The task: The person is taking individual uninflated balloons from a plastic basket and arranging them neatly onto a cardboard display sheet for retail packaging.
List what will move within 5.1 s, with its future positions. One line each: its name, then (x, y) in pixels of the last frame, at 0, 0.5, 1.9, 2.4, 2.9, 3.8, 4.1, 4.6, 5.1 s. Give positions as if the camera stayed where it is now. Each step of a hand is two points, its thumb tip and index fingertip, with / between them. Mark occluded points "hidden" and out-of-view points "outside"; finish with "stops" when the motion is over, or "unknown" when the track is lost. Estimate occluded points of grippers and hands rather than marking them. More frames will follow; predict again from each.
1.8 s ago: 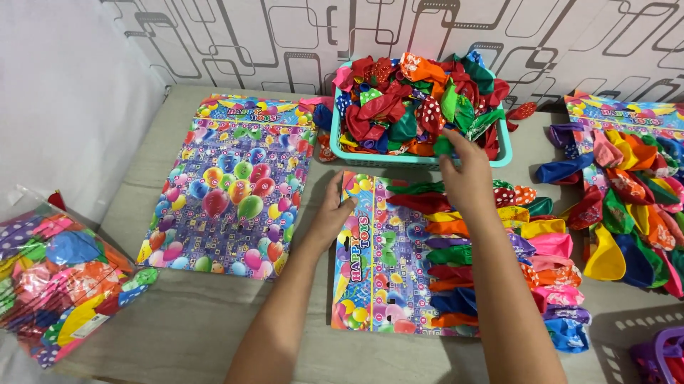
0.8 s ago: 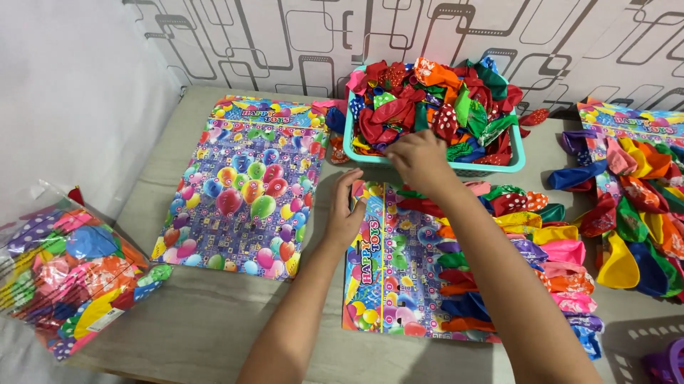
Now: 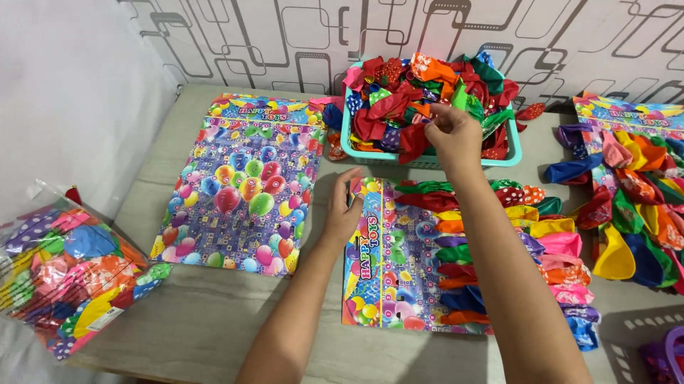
purple polka-dot balloon: (391, 139) (461, 108) (389, 203) (389, 205) (405, 199) (401, 201) (401, 201) (409, 203) (428, 213)
left hand: (361, 197)/(357, 169) (360, 195)/(360, 172) (383, 209)/(382, 208) (385, 211)/(383, 211) (347, 182)/(342, 164) (377, 212)/(377, 213) (376, 211)/(375, 211) (376, 211)/(377, 208) (354, 189)/(345, 156)
right hand: (428, 127)/(429, 111) (482, 82)/(490, 76) (392, 216)/(386, 210) (391, 213)/(388, 208) (409, 207)/(405, 205) (401, 208)/(402, 208) (404, 208)/(401, 207) (421, 202)/(429, 199) (481, 178)/(488, 165)

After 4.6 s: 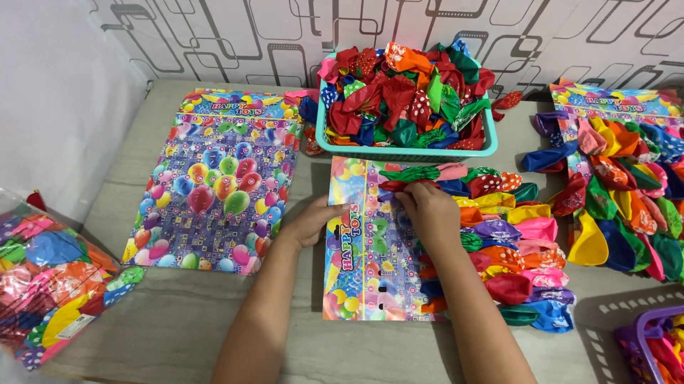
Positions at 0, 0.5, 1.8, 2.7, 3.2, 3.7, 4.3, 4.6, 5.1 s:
purple polka-dot balloon: (389, 196) (409, 204) stops
dark blue printed balloon: hidden hidden hidden hidden (426, 187) (394, 216) (385, 219) stops
left hand: (353, 206)/(355, 203) (328, 185)/(319, 151) (322, 189)/(319, 166) (317, 187)/(315, 164) (326, 188)/(329, 168) (389, 223)/(387, 213) (375, 219)/(367, 203) stops
right hand: (398, 195)/(406, 192) (455, 169)/(462, 156) (371, 139)/(349, 117) (367, 95)/(370, 95) (424, 162)/(432, 162) (389, 222)/(387, 207) (382, 221)/(379, 210) (384, 224)/(379, 220) (384, 225)/(382, 221)

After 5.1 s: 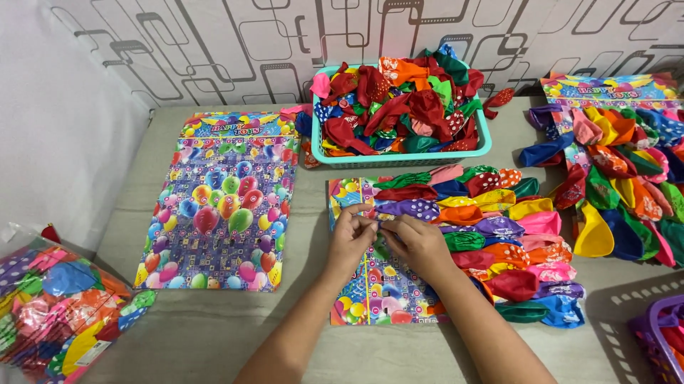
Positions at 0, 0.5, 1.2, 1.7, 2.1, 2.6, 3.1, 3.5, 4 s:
dark blue printed balloon: (382, 224) (384, 217) hidden hidden (389, 220) (415, 213) (413, 213) (405, 212) (395, 210)
left hand: (374, 226)/(370, 206) (348, 217)/(323, 192) (362, 225)/(359, 226) (363, 223)/(357, 226) (362, 221)/(353, 225) (358, 220)/(353, 221) (352, 219)/(351, 211) (370, 227)/(369, 199) (375, 234)/(371, 206)
right hand: (386, 230)/(383, 227) (392, 219)/(391, 218) (389, 222)/(388, 222) (388, 220)/(388, 220) (397, 222)/(393, 215) (448, 209)/(434, 199) (454, 210)/(438, 199) (380, 227)/(373, 203) (394, 217)/(400, 196)

